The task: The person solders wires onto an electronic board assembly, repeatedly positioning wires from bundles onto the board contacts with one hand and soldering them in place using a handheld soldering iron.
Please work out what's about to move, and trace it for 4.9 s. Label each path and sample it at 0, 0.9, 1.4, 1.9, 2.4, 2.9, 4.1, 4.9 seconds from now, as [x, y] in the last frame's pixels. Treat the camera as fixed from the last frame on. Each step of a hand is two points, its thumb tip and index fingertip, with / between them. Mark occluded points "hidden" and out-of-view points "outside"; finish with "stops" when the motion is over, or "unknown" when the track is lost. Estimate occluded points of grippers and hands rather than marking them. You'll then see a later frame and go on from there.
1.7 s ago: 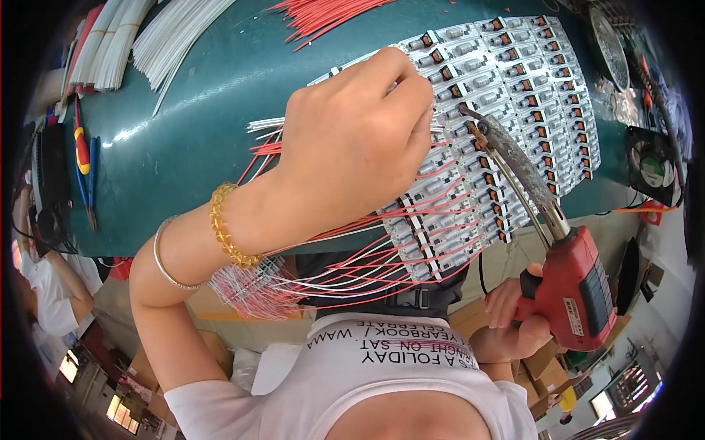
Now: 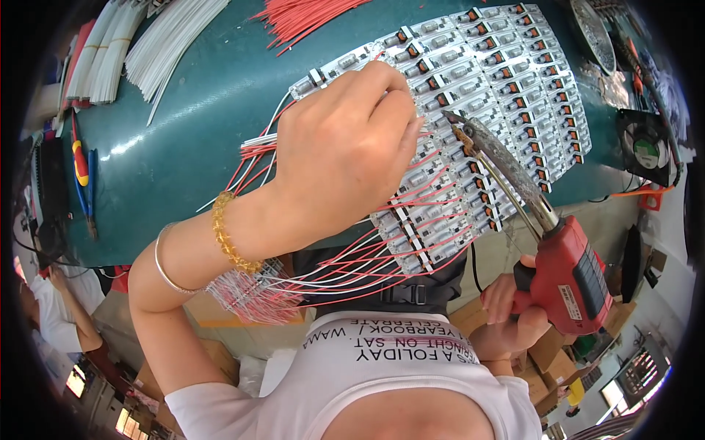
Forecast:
red soldering gun: [560, 242] [555, 258] [556, 255] [540, 241] [548, 247] [557, 257] [556, 257] [537, 272]
small bunch of white wires: [270, 142] [273, 143] [282, 146] [284, 144] [284, 144] [386, 147] [297, 166] [311, 177]
left hand: [402, 119]/[396, 121] [405, 144]/[402, 149] [414, 144]/[407, 153] [417, 142]/[409, 150] [417, 139]/[408, 150] [412, 148]/[406, 148] [422, 163]/[419, 163] [421, 174]/[424, 174]
right hand: [544, 318]/[522, 243] [539, 332]/[514, 257] [543, 327]/[522, 265] [525, 318]/[515, 250] [524, 324]/[521, 253] [539, 331]/[523, 256] [541, 330]/[525, 259] [521, 341]/[512, 278]

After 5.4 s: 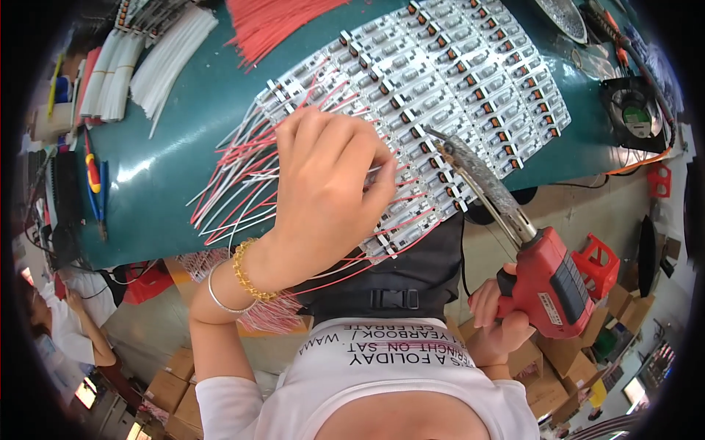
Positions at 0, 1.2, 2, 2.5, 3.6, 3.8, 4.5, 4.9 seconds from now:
red soldering gun: [540, 251] [570, 247] [533, 281] [543, 285] [535, 302] [536, 305] [531, 309] [528, 311]
small bunch of white wires: [372, 169] [312, 136] [370, 200] [364, 201] [373, 217] [374, 219] [382, 237] [380, 237]
left hand: [375, 166]/[373, 158] [309, 134]/[295, 140] [372, 193]/[365, 194] [367, 191]/[362, 192] unknown
right hand: [523, 330]/[505, 253] [554, 324]/[533, 244] [515, 351]/[507, 293] [521, 360]/[509, 279] [498, 362]/[508, 297] [513, 369]/[510, 289] [513, 377]/[503, 313] unknown

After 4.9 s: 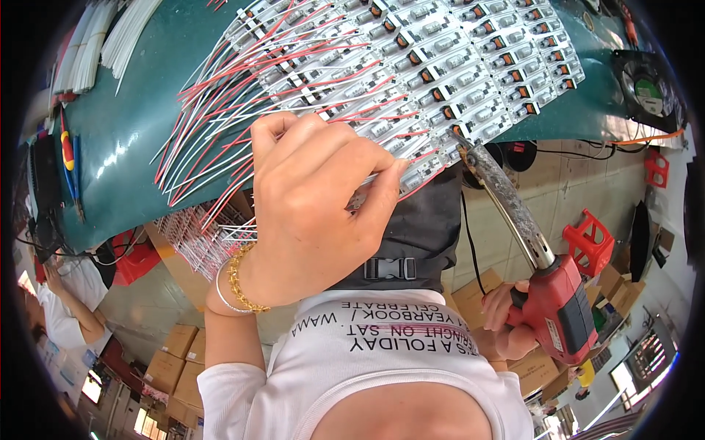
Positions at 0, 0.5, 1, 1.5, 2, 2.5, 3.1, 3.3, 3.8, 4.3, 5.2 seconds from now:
red soldering gun: [542, 274] [538, 277] [533, 279] [565, 277] [606, 178] hidden [552, 34] [557, 42] [565, 50] [571, 58] [562, 76]
small bunch of white wires: [366, 183] [358, 200] [370, 204] [380, 208] [334, 199] outside outside outside outside outside outside

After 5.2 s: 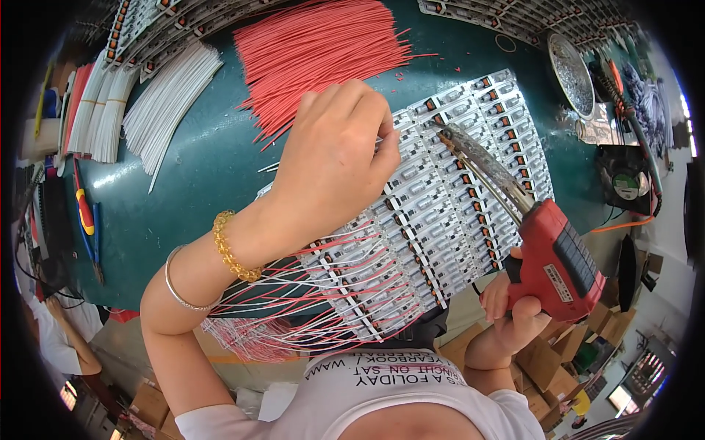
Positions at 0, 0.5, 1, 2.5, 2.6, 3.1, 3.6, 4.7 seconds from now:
red soldering gun: [542, 224] [560, 247] [560, 254] [567, 252] [566, 250] [538, 234] [542, 235] [547, 254]
small bunch of white wires: hidden hidden [181, 88] [373, 157] [373, 159] [374, 166] [376, 166] [386, 183]
left hand: [385, 137]/[378, 133] [192, 98]/[183, 85] [178, 85]/[169, 94] [392, 143]/[374, 143] [391, 148]/[374, 149] [390, 151]/[377, 152] [386, 154]/[375, 152] [399, 171]/[390, 171]
right hand: [535, 308]/[519, 243] [548, 313]/[532, 258] [544, 315]/[534, 266] [545, 318]/[531, 250] [547, 322]/[528, 249] [535, 309]/[516, 262] [531, 310]/[515, 254] [532, 328]/[519, 264]

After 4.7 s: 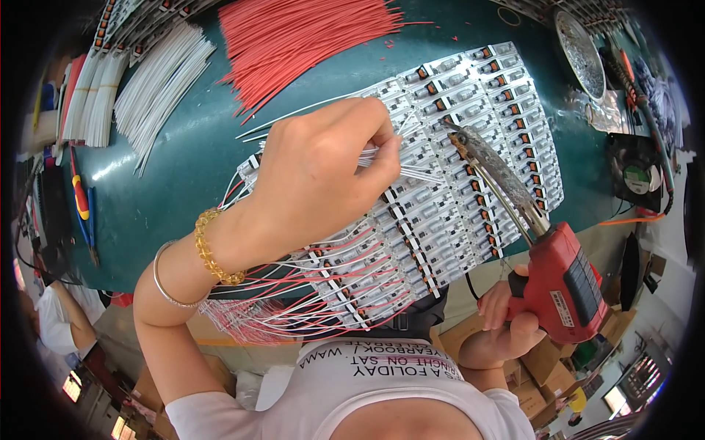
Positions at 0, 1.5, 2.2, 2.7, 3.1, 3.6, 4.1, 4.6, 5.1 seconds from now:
red soldering gun: [552, 245] [557, 265] [538, 265] [537, 262] [548, 272] [555, 282] [537, 277] [548, 282] [542, 288]
small bunch of white wires: [371, 157] [408, 184] [413, 180] [413, 180] [413, 181] [420, 191] [404, 190] [401, 190] [417, 201]
left hand: [387, 145]/[376, 144] [391, 164]/[389, 160] [396, 171]/[391, 170] [398, 170]/[390, 167] [396, 170]/[387, 167] [403, 176]/[405, 172] [404, 179]/[404, 178] [414, 182]/[409, 179] [425, 191]/[421, 192]
right hand: [530, 328]/[520, 255] [535, 335]/[522, 264] [522, 335]/[509, 277] [526, 331]/[509, 274] [523, 342]/[516, 271] [533, 352]/[524, 278] [517, 341]/[509, 288] [529, 350]/[518, 278] [526, 353]/[515, 285]

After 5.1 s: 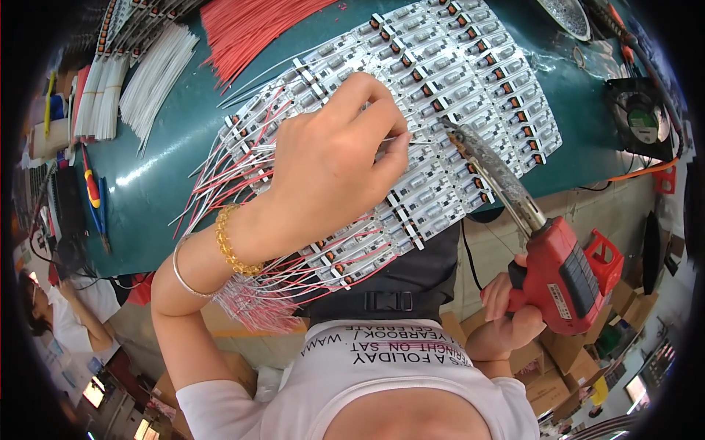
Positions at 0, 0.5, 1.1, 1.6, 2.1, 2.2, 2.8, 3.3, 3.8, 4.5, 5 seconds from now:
red soldering gun: [550, 242] [555, 245] [545, 244] [547, 235] [546, 237] [549, 245] [538, 254] [555, 249] [562, 221] [573, 238] [544, 269]
small bunch of white wires: [388, 146] [414, 139] [390, 146] [394, 133] [397, 131] [398, 131] hidden hidden hidden hidden hidden
small bunch of white wires: hidden hidden hidden hidden hidden hidden hidden hidden hidden [278, 126] [378, 186]
left hand: [396, 136]/[390, 135] [393, 137]/[393, 133] [390, 139]/[390, 133] [379, 135]/[385, 129] [365, 134]/[377, 132] [377, 135]/[386, 134] [393, 151]/[393, 151] [397, 148]/[394, 147] [195, 72]/[188, 57] [265, 125]/[253, 130] [387, 176]/[384, 178]
right hand: [536, 320]/[522, 245] [530, 323]/[523, 252] [526, 319]/[513, 256] [533, 315]/[522, 243] [530, 313]/[517, 247] [534, 316]/[518, 250] [524, 326]/[510, 269] [534, 324]/[523, 250] [554, 284]/[541, 232] [554, 306]/[535, 244] [532, 339]/[518, 262]

